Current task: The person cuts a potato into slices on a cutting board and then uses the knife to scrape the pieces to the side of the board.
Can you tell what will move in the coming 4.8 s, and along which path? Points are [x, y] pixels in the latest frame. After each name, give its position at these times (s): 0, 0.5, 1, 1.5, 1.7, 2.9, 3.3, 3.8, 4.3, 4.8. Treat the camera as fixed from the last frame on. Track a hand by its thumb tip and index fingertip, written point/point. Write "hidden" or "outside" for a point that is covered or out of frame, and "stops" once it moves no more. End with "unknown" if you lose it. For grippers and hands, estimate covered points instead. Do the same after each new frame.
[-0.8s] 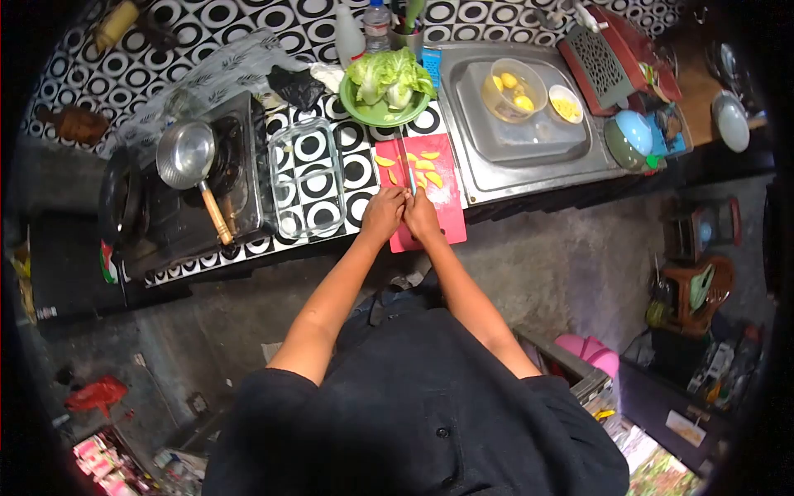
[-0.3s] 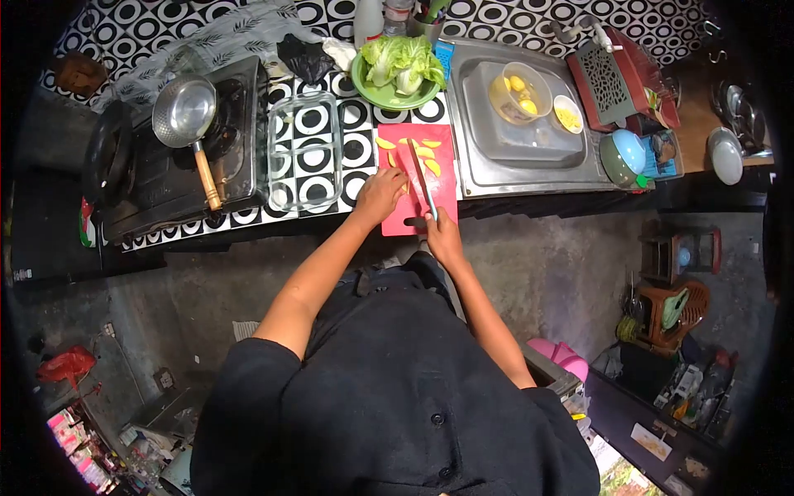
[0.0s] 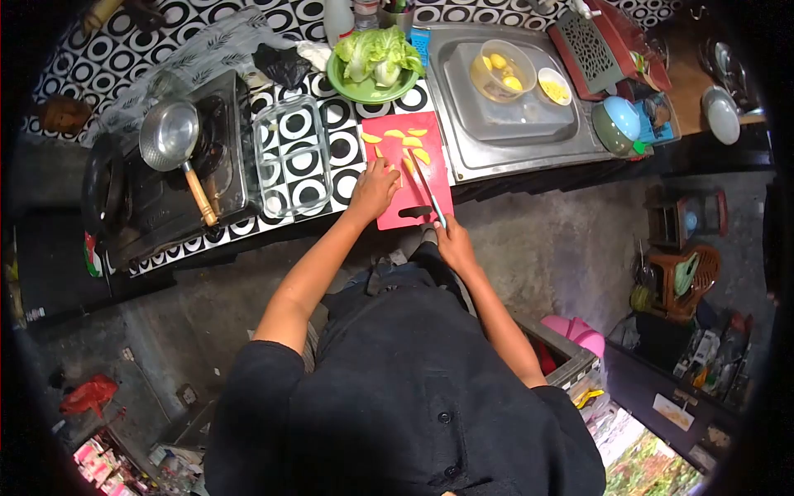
kitchen knife with pale handle: [426, 186] [441, 180] [429, 176] [405, 180] [399, 185] [398, 189] [399, 189] [401, 191] [403, 193] [405, 197]
yellow potato piece: [397, 181] [410, 166] [394, 173] [389, 166] hidden hidden hidden [389, 169] stops
right hand: [436, 222]/[442, 224] [457, 210]/[459, 213] [445, 205]/[442, 186] [418, 218]/[420, 194] [409, 224]/[414, 199] [407, 228]/[412, 204] [408, 230]/[411, 205] [413, 236]/[417, 208] [416, 238]/[420, 210] [414, 231]/[419, 233]

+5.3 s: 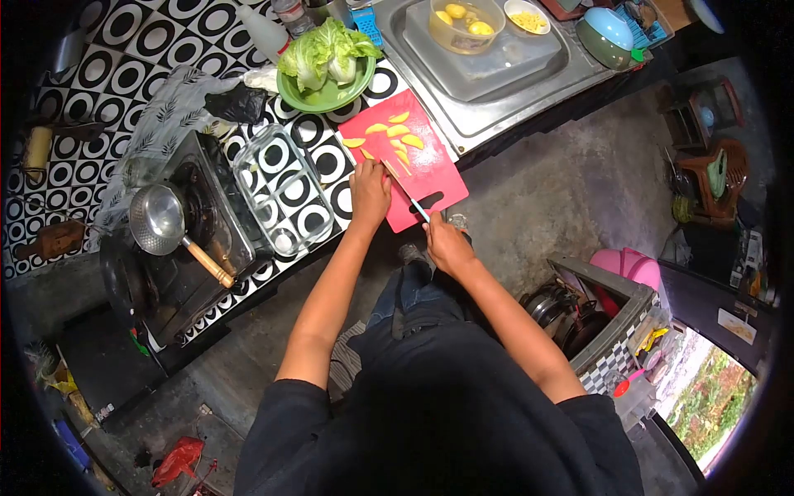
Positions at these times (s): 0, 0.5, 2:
kitchen knife with pale handle: [406, 191] [403, 189] [395, 160]
right hand: [426, 225]/[435, 222] [421, 220]/[431, 222] [421, 190]/[419, 178]

